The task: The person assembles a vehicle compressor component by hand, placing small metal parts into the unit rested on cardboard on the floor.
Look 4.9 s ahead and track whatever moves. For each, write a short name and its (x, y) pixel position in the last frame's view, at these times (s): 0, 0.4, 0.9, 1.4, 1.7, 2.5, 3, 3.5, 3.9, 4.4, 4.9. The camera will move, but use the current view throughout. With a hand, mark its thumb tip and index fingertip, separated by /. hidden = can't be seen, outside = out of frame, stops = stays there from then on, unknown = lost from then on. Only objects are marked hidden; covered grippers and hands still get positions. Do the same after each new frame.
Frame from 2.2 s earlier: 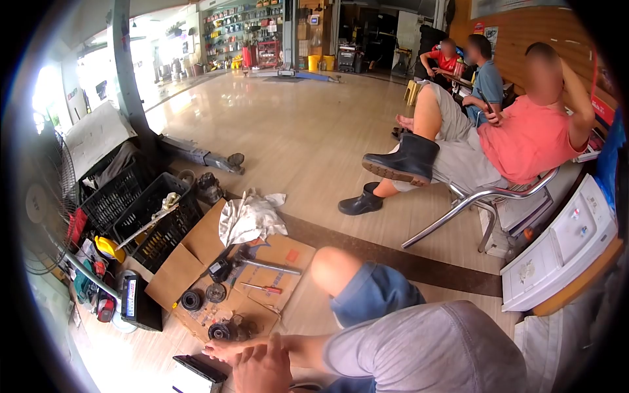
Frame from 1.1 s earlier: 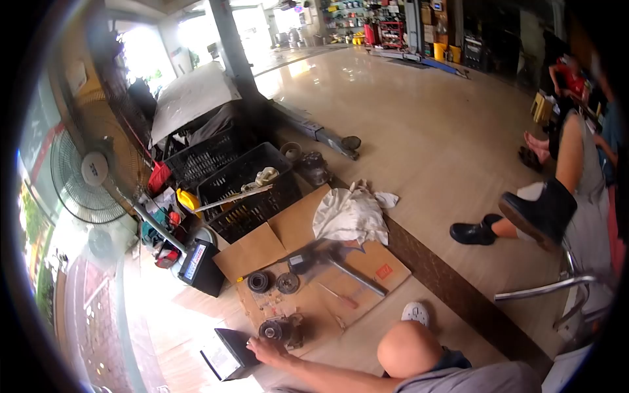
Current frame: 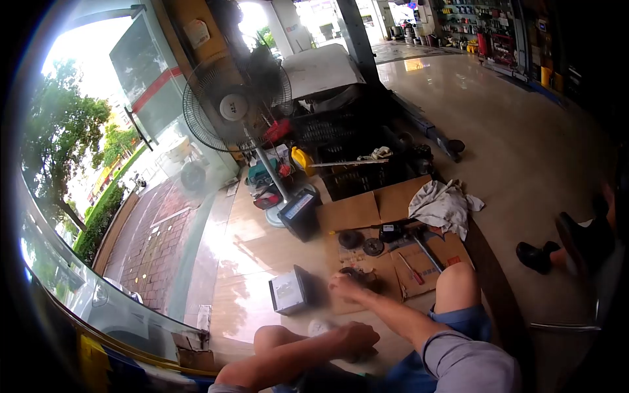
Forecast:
small shiny metal socket: hidden hidden (334, 278) hidden hidden (328, 275) (329, 282) (328, 279) (326, 278) (321, 278) (324, 269)
left hand: (372, 353)/(368, 343) (377, 348)/(377, 344) (385, 315)/(383, 317) (400, 295)/(397, 287) (382, 295)/(379, 286) stops
right hand: (332, 286)/(330, 285) (327, 277)/(326, 279) (326, 275)/(327, 275) (321, 274)/(323, 273) (322, 275)/(327, 278) (318, 274)/(326, 272) (324, 285)/(321, 284) (316, 281)/(323, 277) (323, 270)/(324, 276) (318, 269)/(320, 275) (316, 271)/(323, 275)

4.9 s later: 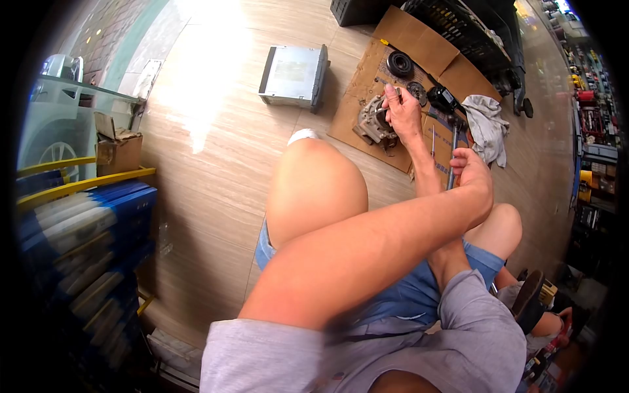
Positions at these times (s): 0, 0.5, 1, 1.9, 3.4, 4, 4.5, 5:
small shiny metal socket: (398, 93) (389, 90) (390, 92) (382, 104) (385, 94) (383, 92) (382, 93) (387, 96)
right hand: (387, 87)/(384, 97) (381, 83)/(378, 95) (381, 86)/(379, 97) (372, 100)/(368, 96) (398, 85)/(384, 82) (394, 85)/(384, 81) (393, 84)/(381, 80) (380, 89)/(377, 86)

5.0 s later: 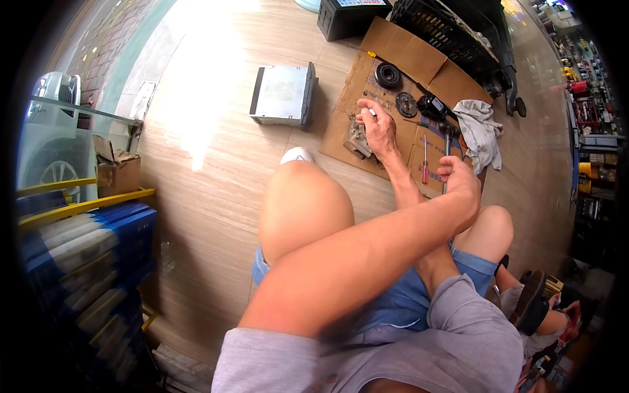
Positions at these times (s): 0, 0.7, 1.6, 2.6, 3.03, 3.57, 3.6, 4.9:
small shiny metal socket: (371, 112) (372, 109) (378, 115) (377, 116) (377, 117) (372, 110) (372, 110) (390, 92)
left hand: (446, 207)/(447, 187) (448, 211)/(450, 187) (449, 210)/(451, 187) (450, 206)/(453, 185) (453, 205)/(455, 187) (455, 203)/(455, 186) (455, 203)/(455, 186) (463, 199)/(465, 183)
right hand: (364, 106)/(362, 103) (381, 102)/(374, 96) (384, 101)/(372, 104) (370, 103)/(367, 102) (385, 99)/(372, 105) (382, 99)/(370, 99) (383, 99)/(370, 100) (386, 92)/(385, 88)

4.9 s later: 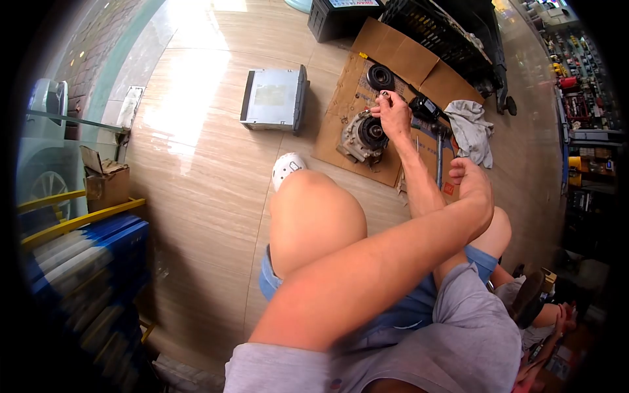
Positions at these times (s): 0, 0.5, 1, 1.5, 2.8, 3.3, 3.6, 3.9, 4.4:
left hand: (461, 205)/(462, 189) (472, 198)/(467, 197) (473, 195)/(469, 190) (463, 175)/(461, 168) (456, 180)/(452, 178) (455, 184)/(451, 181) (453, 187)/(450, 182) stops
right hand: (381, 96)/(380, 92) (386, 118)/(377, 110) (385, 104)/(383, 95) (376, 96)/(376, 93) (377, 101)/(375, 103) (385, 97)/(380, 99) (381, 99)/(378, 98) (393, 95)/(378, 100) (395, 95)/(382, 91)

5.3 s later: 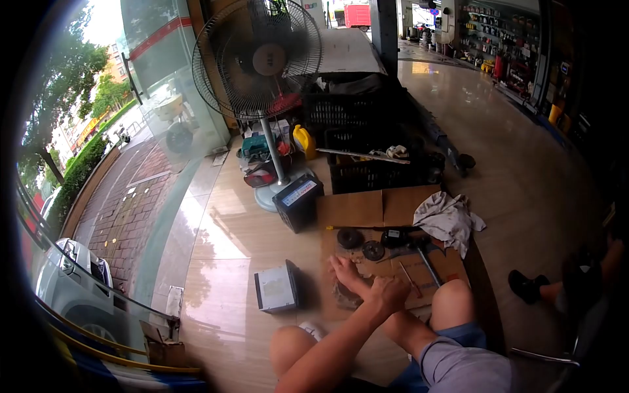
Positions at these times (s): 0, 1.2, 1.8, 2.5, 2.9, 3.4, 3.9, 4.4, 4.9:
small shiny metal socket: hidden (335, 262) (336, 260) (338, 258) (339, 253) (348, 252) (341, 254) hidden hidden
left hand: (399, 296)/(399, 293) (409, 296)/(408, 286) (407, 297)/(408, 290) (412, 298)/(411, 289) (411, 294)/(410, 289) (413, 293)/(412, 285) (407, 291)/(407, 285) (392, 290)/(395, 287) (395, 294)/(394, 286)
right hand: (332, 257)/(329, 265) (333, 254)/(331, 258) (336, 251)/(333, 258) (330, 258)/(332, 256) (339, 255)/(336, 248) (347, 255)/(346, 250) (338, 257)/(340, 251) (343, 264)/(337, 257) (337, 256)/(343, 247)

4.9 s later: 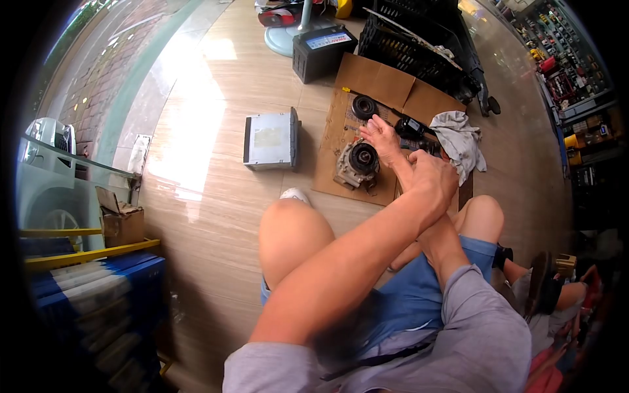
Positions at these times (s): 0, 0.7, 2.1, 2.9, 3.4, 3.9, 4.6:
left hand: (442, 191)/(440, 182) (436, 193)/(427, 183) (438, 188)/(438, 185) (425, 191)/(422, 190) (433, 192)/(429, 190) stops
right hand: (371, 120)/(373, 114) (379, 117)/(372, 119) (373, 132)/(371, 129) (373, 133)/(373, 129) (377, 125)/(371, 127) (388, 125)/(375, 123) (377, 126)/(371, 123)

